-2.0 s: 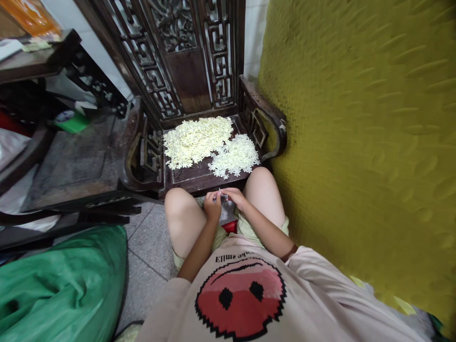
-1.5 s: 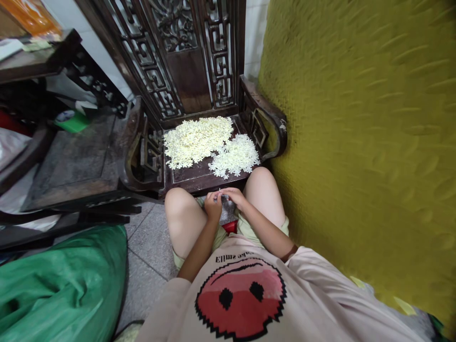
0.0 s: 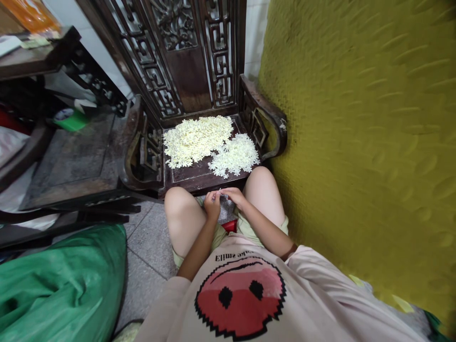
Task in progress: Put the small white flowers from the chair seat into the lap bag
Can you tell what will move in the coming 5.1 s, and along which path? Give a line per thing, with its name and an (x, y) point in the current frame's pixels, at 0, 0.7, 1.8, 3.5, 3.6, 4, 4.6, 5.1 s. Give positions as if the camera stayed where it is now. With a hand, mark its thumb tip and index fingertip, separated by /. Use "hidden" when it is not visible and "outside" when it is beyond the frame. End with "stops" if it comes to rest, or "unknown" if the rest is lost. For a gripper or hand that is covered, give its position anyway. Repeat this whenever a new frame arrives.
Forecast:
small white flower: (219, 192) (219, 192) (222, 193) (216, 180) (219, 173) hidden hidden hidden
left hand: (217, 193)/(220, 194) (217, 193)/(220, 195) (221, 195)/(223, 197) (215, 176)/(218, 178) (216, 169)/(219, 171) (227, 200)/(227, 196) (224, 197)/(224, 195) (221, 193)/(222, 192)

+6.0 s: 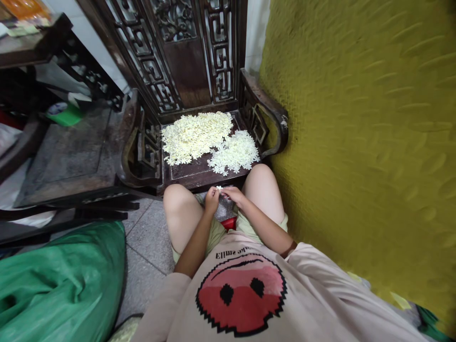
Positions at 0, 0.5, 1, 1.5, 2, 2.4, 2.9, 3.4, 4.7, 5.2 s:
left hand: (219, 190)/(220, 192) (223, 191)/(222, 187) (222, 190)/(222, 189) (218, 189)/(220, 190) (208, 188)/(210, 188) (213, 187)/(214, 189) (214, 187)/(216, 191) (219, 187)/(219, 189) (215, 186)/(217, 192) (217, 188)/(215, 189)

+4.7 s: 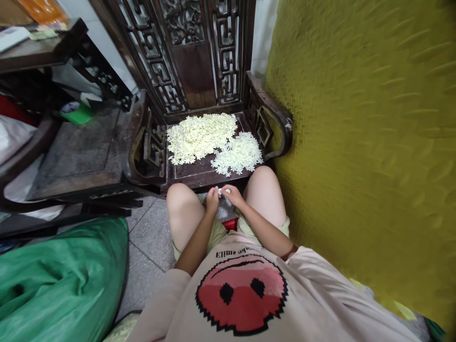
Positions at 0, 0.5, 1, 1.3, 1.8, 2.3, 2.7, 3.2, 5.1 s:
left hand: (218, 187)/(219, 193) (220, 189)/(218, 189) (218, 189)/(216, 186) (221, 189)/(217, 186) (223, 189)/(221, 186) (223, 190)/(222, 187) (222, 189)/(221, 188) (218, 187)/(218, 188) (221, 197)/(223, 194)
right hand: (222, 190)/(222, 191) (222, 188)/(221, 189) (221, 189)/(220, 189) (223, 188)/(222, 191) (224, 186)/(223, 190) (223, 187)/(223, 192) (223, 188)/(224, 192) (222, 188)/(222, 188) (231, 161)/(231, 156)

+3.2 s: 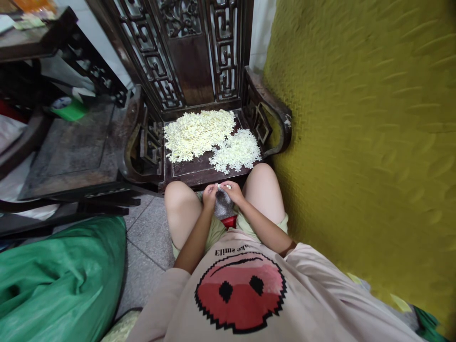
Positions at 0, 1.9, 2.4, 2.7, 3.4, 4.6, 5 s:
small white flower stack: hidden (229, 161) (227, 194) stops
left hand: (216, 184)/(217, 186) (220, 195)/(222, 191) (227, 194)/(228, 190) (227, 197)/(229, 192) (225, 195)/(228, 191) (225, 191)/(226, 190) (224, 191)/(224, 188)
right hand: (221, 186)/(220, 186) (229, 159)/(229, 154) (225, 196)/(224, 192) (226, 194)/(226, 191) (225, 191)/(226, 188) (225, 190)/(225, 188) (223, 191)/(223, 191)

